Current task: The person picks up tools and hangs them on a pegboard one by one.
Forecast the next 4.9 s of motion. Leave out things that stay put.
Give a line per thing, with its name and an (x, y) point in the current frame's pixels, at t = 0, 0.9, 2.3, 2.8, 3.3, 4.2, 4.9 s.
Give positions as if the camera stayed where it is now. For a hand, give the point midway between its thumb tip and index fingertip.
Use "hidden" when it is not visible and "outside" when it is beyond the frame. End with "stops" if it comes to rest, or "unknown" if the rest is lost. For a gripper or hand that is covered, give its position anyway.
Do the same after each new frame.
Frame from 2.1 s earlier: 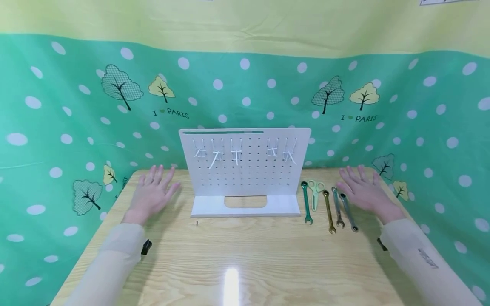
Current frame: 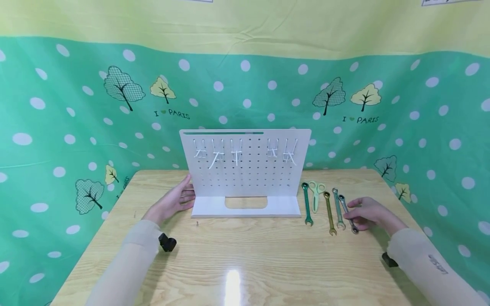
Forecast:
dark steel double-ring wrench: (348, 214) (350, 214) (331, 204) (320, 203) (312, 203) (306, 189) (304, 187)
right hand: (346, 213) (347, 214) (327, 199) (315, 200) (307, 201) (301, 187) (299, 185)

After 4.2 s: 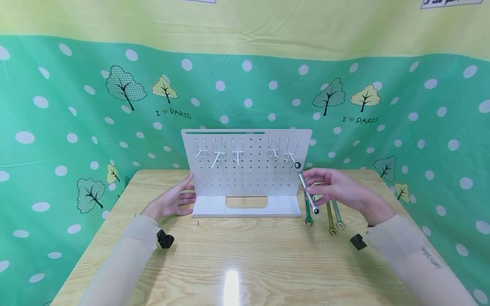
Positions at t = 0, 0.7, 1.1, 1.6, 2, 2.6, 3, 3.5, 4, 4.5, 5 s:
dark steel double-ring wrench: (307, 188) (304, 186) (300, 182) (296, 177) (291, 174) (288, 171) stops
right hand: (302, 186) (300, 184) (297, 178) (292, 173) (289, 173) (288, 173) (290, 173) (304, 169) (335, 182) (339, 197) (333, 200)

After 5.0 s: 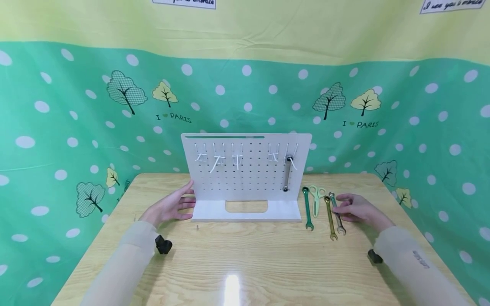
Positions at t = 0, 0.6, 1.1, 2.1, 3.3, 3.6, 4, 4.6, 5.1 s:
silver combination wrench: (337, 213) (338, 212) (338, 212) (341, 211) (307, 203) (296, 200) (287, 193) (281, 186) (278, 186)
right hand: (334, 205) (335, 205) (335, 206) (337, 204) (305, 198) (295, 194) (285, 188) (280, 183) (277, 180)

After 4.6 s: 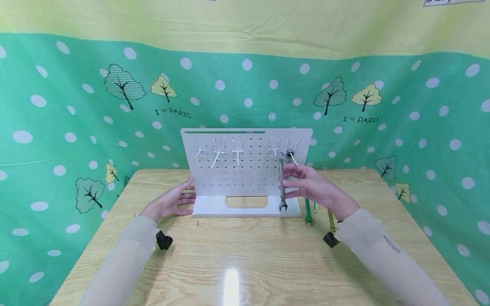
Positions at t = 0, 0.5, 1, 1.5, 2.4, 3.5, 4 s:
silver combination wrench: (282, 182) (279, 182) (277, 176) (275, 172) (272, 168) stops
right hand: (280, 179) (277, 176) (275, 173) (273, 171) (274, 175) (303, 177) (333, 200)

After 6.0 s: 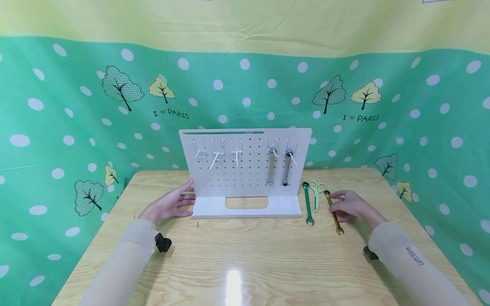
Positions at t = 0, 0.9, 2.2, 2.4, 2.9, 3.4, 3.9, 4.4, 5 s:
gold combination wrench: (334, 212) (335, 213) (281, 203) (270, 200) (251, 194) (248, 191) (241, 185) (239, 180) (239, 176)
right hand: (330, 205) (329, 207) (275, 197) (264, 194) (245, 190) (241, 185) (236, 185) (233, 181) (234, 177)

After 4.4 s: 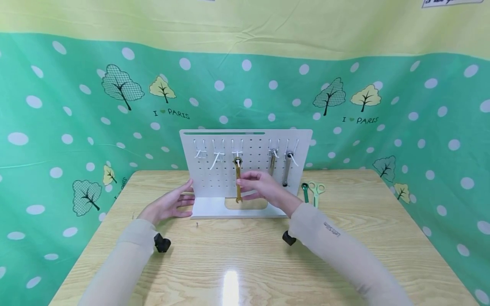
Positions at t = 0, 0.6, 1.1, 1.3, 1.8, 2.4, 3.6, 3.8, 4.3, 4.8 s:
gold combination wrench: (239, 180) (239, 176) (239, 174) (238, 173) stops
right hand: (234, 182) (234, 178) (234, 175) (233, 174) (235, 177) (251, 183) (326, 181) (323, 185) (318, 190) (317, 191)

